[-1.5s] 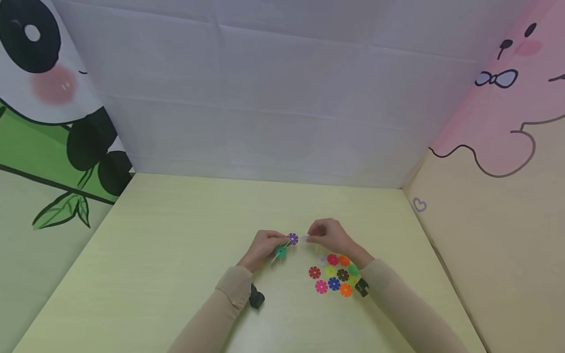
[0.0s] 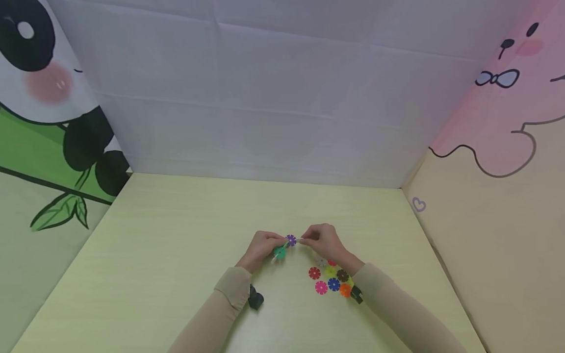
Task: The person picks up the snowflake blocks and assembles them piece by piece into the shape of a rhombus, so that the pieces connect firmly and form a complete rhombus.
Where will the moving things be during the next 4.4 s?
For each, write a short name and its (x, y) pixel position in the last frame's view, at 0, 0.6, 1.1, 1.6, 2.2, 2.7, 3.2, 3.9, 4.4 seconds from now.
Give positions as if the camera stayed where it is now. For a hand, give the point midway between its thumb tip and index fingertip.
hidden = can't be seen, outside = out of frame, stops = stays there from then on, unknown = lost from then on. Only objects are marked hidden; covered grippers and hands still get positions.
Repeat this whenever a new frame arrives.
chain of snowflake blocks: (284, 249) (284, 250) (284, 250) (285, 252) (287, 253) (289, 257) stops
right hand: (292, 240) (291, 239) (292, 238) (291, 237) (291, 237) (291, 237) (308, 239) (333, 256) (333, 258)

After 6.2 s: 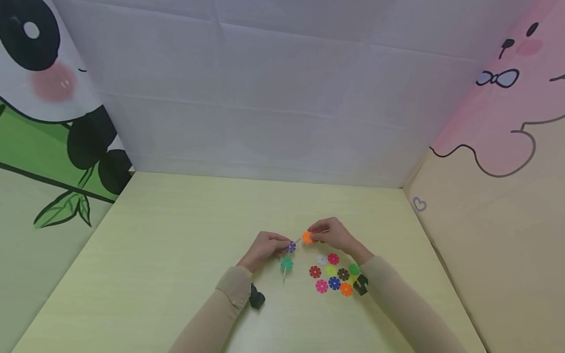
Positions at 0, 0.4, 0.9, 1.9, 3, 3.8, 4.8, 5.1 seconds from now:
white snowflake block: (298, 241) (297, 242) (297, 244) (296, 245) (294, 245) (292, 247) (287, 247) (287, 247)
orange snowflake block: (308, 237) (306, 238) (305, 240) (304, 241) (302, 240) (300, 242) (293, 242) (292, 241)

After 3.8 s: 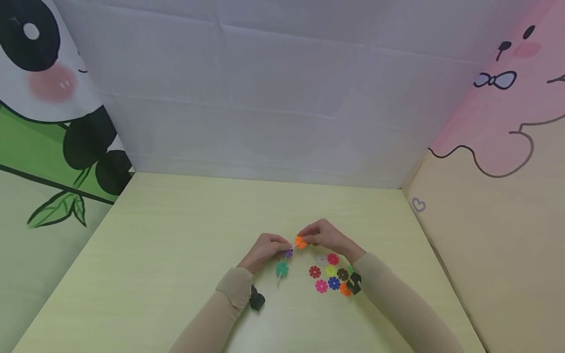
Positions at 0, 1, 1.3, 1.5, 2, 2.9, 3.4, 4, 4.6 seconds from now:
magenta snowflake block: (333, 259) (333, 259) (333, 259) (333, 259) (333, 259) (335, 254) (326, 246) (307, 238) (304, 237)
right hand: (292, 237) (291, 236) (303, 238) (312, 245) (322, 256) (326, 254) (317, 242) (301, 238) (299, 237)

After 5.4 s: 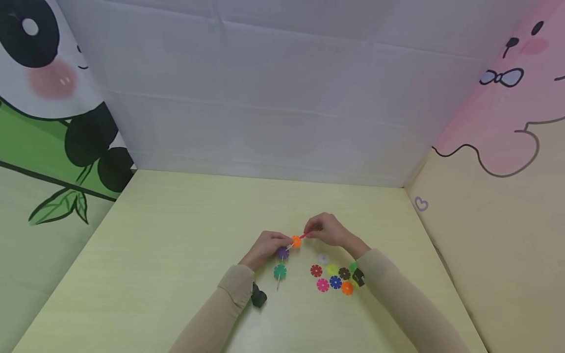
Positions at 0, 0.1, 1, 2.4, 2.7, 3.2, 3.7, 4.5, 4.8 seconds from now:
magenta snowflake block: (304, 235) (304, 235) (301, 238) (299, 238) (299, 238) (298, 238) (297, 237) (293, 234) (292, 234)
right hand: (297, 235) (297, 235) (294, 237) (292, 238) (292, 237) (291, 236) (302, 234) (333, 250) (344, 264)

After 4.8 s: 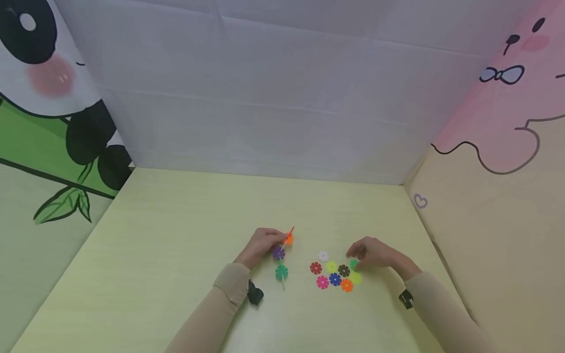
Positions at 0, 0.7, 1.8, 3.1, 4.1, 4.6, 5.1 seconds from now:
light green snowflake block: (355, 264) (356, 265) (355, 264) (305, 227) (301, 229) stops
right hand: (343, 261) (346, 264) (347, 263) (298, 223) (292, 223) stops

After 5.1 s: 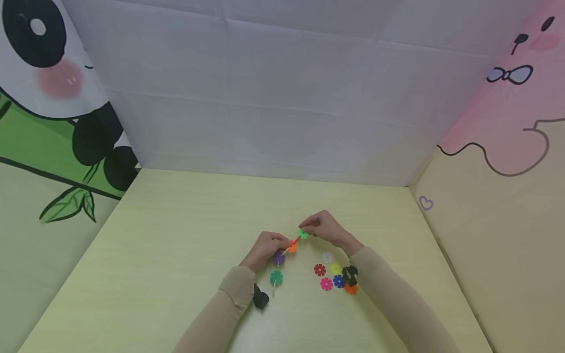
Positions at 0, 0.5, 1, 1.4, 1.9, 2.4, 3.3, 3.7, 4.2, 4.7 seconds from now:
white snowflake block: (285, 252) (285, 252) (285, 252) (285, 252) (285, 252) (284, 253) (288, 263) stops
right hand: (293, 228) (293, 230) (293, 230) (293, 231) (292, 231) (292, 230) (284, 230) (295, 230) (319, 248) (338, 262)

